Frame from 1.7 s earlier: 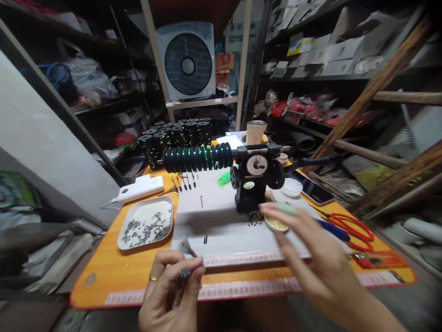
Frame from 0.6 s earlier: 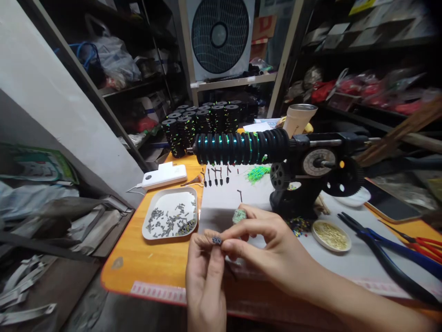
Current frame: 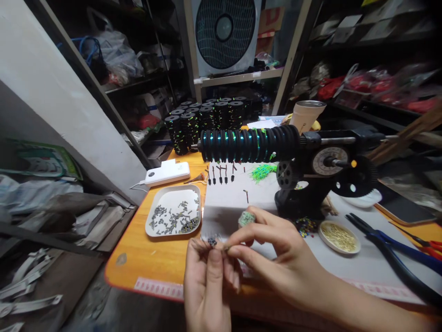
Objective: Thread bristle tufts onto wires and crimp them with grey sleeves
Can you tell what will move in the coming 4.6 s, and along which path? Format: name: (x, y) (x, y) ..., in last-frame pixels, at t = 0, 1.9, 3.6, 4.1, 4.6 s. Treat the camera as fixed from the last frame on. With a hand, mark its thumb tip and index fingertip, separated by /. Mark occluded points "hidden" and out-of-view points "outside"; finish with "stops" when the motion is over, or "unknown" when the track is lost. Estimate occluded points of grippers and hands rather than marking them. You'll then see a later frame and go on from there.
bundle of grey sleeves on wires: (212, 243) (185, 254) hidden (210, 259) (211, 263)
small black weight: hidden hidden (234, 210) (232, 207) (236, 198)
left hand: (218, 247)/(219, 255) (186, 248)/(185, 261) unknown
right hand: (234, 242)/(229, 252) (247, 234)/(247, 244) (219, 217)/(225, 231) (224, 218)/(226, 233) (230, 204)/(225, 218)

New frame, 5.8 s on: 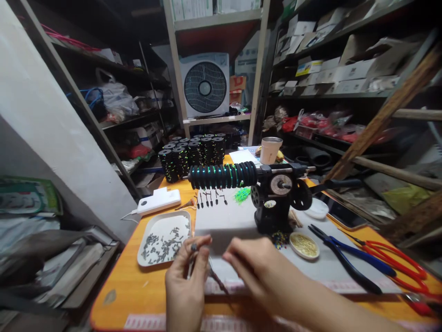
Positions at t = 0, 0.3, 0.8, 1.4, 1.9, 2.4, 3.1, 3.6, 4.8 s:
bundle of grey sleeves on wires: (194, 250) (205, 262) (180, 304) (161, 288) (198, 264) (204, 261) (207, 243) (202, 244) (207, 256)
wire tuft with orange beads and dark twisted stem: (217, 279) (217, 279) (217, 279) (210, 269) (206, 261) (213, 256) (211, 244) (209, 245) (213, 255)
left hand: (211, 246)/(209, 239) (222, 260)/(222, 258) (196, 297)/(194, 299) (172, 285)/(172, 280) (208, 260)/(210, 253) (218, 255)/(212, 261) (221, 240)/(222, 251) (216, 239)/(218, 252) (223, 249)/(219, 263)
right hand: (227, 253)/(232, 269) (230, 330)/outside (218, 269)/(224, 278) (218, 280)/(224, 289) (221, 262)/(216, 270) (228, 255)/(222, 259) (231, 247)/(230, 252) (234, 236)/(230, 241) (228, 246)/(228, 254)

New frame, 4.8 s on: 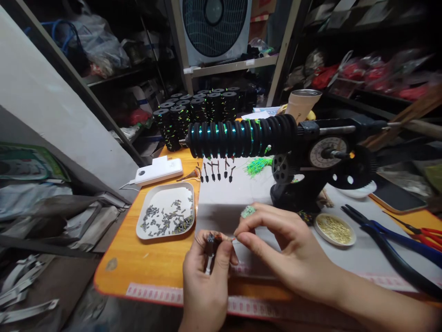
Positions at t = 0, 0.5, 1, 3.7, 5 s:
bundle of grey sleeves on wires: (211, 242) (203, 242) (203, 240) (203, 236) (212, 231)
wire tuft with orange beads and dark twisted stem: (219, 240) (213, 240) (211, 240) (210, 230) (225, 254)
left hand: (232, 237)/(226, 248) (222, 238)/(220, 248) (222, 240)/(220, 252) (202, 234)/(199, 235) (209, 232)/(213, 240)
right hand: (240, 233)/(239, 243) (243, 237)/(239, 245) (242, 233)/(236, 241) (245, 238)/(224, 241) (245, 239)/(235, 253)

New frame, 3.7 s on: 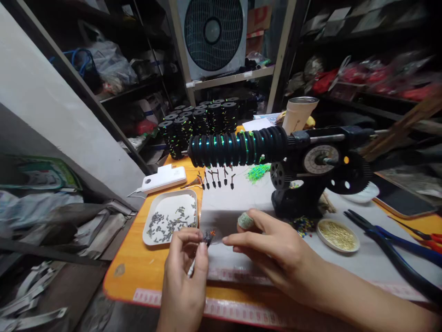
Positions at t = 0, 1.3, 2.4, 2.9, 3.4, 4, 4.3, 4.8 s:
bundle of grey sleeves on wires: (204, 241) (214, 236) (210, 236) (221, 237) (206, 238) (211, 240) (213, 240) (219, 240)
wire tuft with orange beads and dark twisted stem: (211, 235) (224, 257) (244, 269) stops
left hand: (203, 239)/(201, 240) (211, 237)/(215, 245) (211, 236)/(214, 249) (224, 240)/(219, 248) (213, 239)/(210, 246) (215, 245)/(218, 252) (219, 244)/(220, 250) (225, 248)/(224, 253)
right hand: (244, 243)/(224, 245) (244, 244)/(235, 258) (244, 242)/(228, 243) (239, 251)/(235, 262) (248, 239)/(249, 255) (244, 243)/(232, 251) (244, 246)/(230, 252) (244, 255)/(229, 255)

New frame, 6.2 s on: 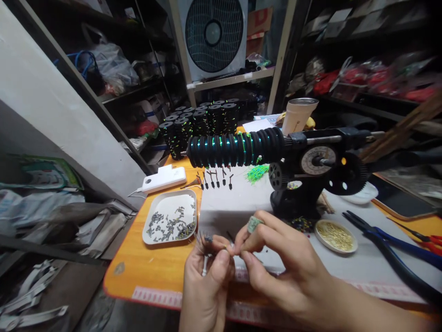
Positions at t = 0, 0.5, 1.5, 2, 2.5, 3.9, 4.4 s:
bundle of grey sleeves on wires: (207, 241) (211, 241) (201, 251) hidden hidden (204, 252) (204, 250)
left hand: (232, 250)/(222, 250) (235, 250)/(224, 252) (220, 254)/(218, 262) unknown
right hand: (248, 254)/(252, 266) (247, 255)/(256, 270) (247, 262)/(234, 265) (249, 198)/(237, 195) (229, 273)/(228, 274) (234, 241)/(226, 246) (235, 243)/(228, 250)

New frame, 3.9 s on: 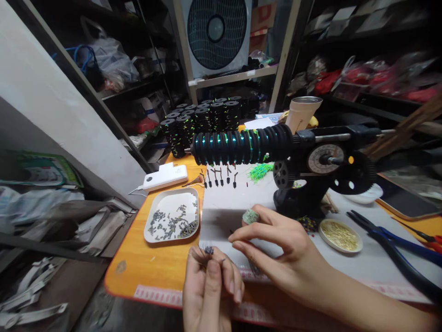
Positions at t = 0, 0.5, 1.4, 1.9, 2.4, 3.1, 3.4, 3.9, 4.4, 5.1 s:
bundle of grey sleeves on wires: (209, 251) (209, 249) (218, 247) (215, 248) (216, 245) (218, 241) (224, 242) (202, 242) (215, 248) (204, 242)
wire tuft with orange beads and dark twisted stem: (237, 238) (237, 238) (237, 238) (237, 238) (235, 240) (232, 244) (236, 238) (208, 244) (223, 249) (213, 245)
left hand: (212, 257)/(220, 271) (215, 255)/(218, 264) (226, 255)/(225, 258) (206, 246)/(212, 253) (242, 243)/(245, 248) (234, 243)/(231, 249) (254, 252)/(234, 242) (220, 242)/(220, 252) (233, 250)/(234, 258) (217, 242)/(224, 260)
right hand: (239, 240)/(232, 245) (241, 242)/(233, 249) (239, 257)/(228, 260) (260, 232)/(263, 242) (257, 228)/(253, 234) (243, 243)/(237, 249) (245, 237)/(248, 250) (246, 242)/(243, 249) (245, 243)/(248, 260) (251, 248)/(242, 257)

